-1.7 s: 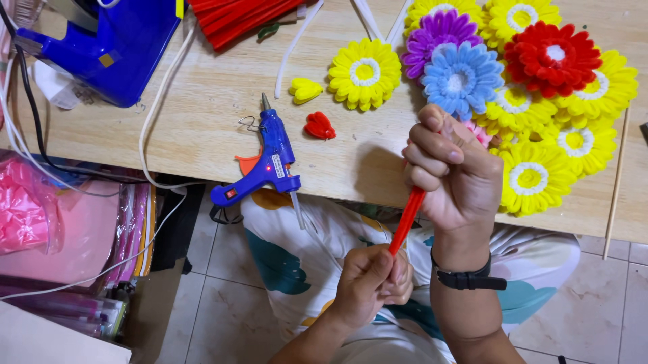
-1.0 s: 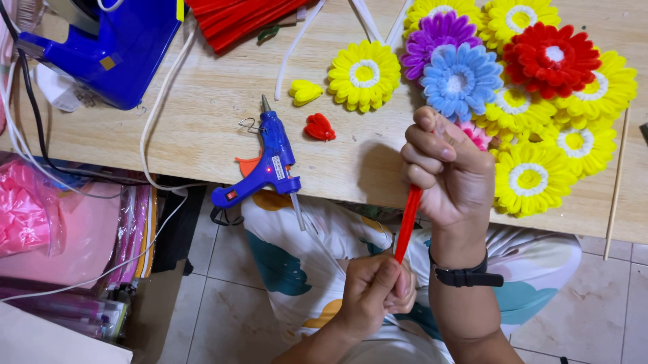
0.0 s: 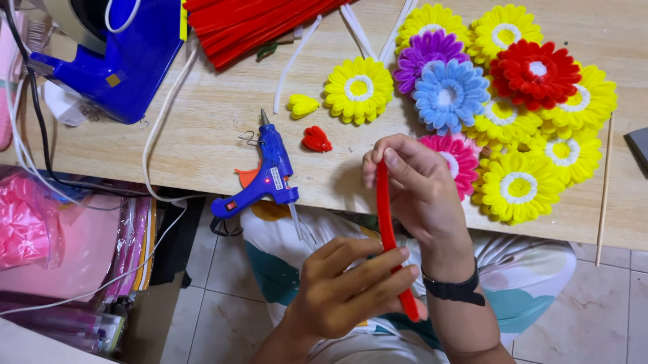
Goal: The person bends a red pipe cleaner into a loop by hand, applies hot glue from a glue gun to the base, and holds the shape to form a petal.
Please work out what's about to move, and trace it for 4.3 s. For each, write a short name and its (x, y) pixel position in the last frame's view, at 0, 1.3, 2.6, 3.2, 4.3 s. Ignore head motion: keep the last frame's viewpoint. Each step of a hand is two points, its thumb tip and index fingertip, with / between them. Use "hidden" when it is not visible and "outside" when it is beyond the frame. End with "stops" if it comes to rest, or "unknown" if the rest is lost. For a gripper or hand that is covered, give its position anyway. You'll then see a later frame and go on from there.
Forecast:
red pipe cleaner: (387, 233) (380, 256) (358, 233) (347, 225) (357, 234)
left hand: (407, 304)/(414, 270) (388, 218)/(381, 245) (368, 211)/(373, 207) (365, 199)/(377, 215) (375, 211)/(385, 229)
right hand: (385, 158)/(376, 161) (392, 224)/(388, 216) (376, 212)/(368, 195) (373, 199)/(366, 191) (379, 205)/(373, 199)

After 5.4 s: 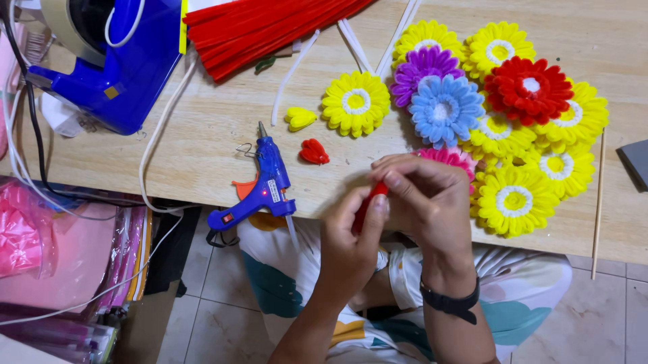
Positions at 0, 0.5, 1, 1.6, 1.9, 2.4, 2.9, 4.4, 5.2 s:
red pipe cleaner: (369, 205) (379, 193) (386, 194) (383, 194) (383, 193) (389, 214) (393, 218) (377, 197) (384, 202)
left hand: (381, 200)/(388, 197) (375, 209)/(367, 195) (381, 212)/(371, 218) (387, 210)/(381, 205) (386, 208)/(384, 213) (391, 224)/(395, 204) (390, 206)/(386, 224) (379, 197)/(373, 170) (383, 195)/(379, 181)
right hand: (385, 174)/(382, 173) (392, 159)/(388, 161) (397, 158)/(397, 164) (402, 155)/(400, 158) (403, 151)/(400, 156) (395, 163)/(387, 168) (385, 191)/(385, 189) (383, 169)/(382, 166) (394, 171)/(394, 169)

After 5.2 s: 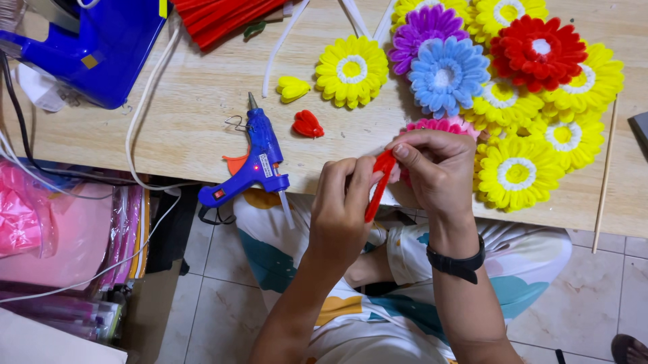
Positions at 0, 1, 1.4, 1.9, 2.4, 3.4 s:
red pipe cleaner: (381, 178) (396, 214) (381, 195) (373, 186) (378, 169) (374, 173)
left hand: (379, 170)/(375, 155) (390, 198)/(389, 203) (225, 46)/(240, 32) (285, 60)/(312, 39) (363, 171)/(385, 139) (377, 187)/(378, 186)
right hand: (392, 145)/(392, 143) (393, 223)/(385, 214) (392, 218)/(383, 216) (386, 208)/(378, 209) (386, 193)/(378, 198) (375, 201)/(367, 204)

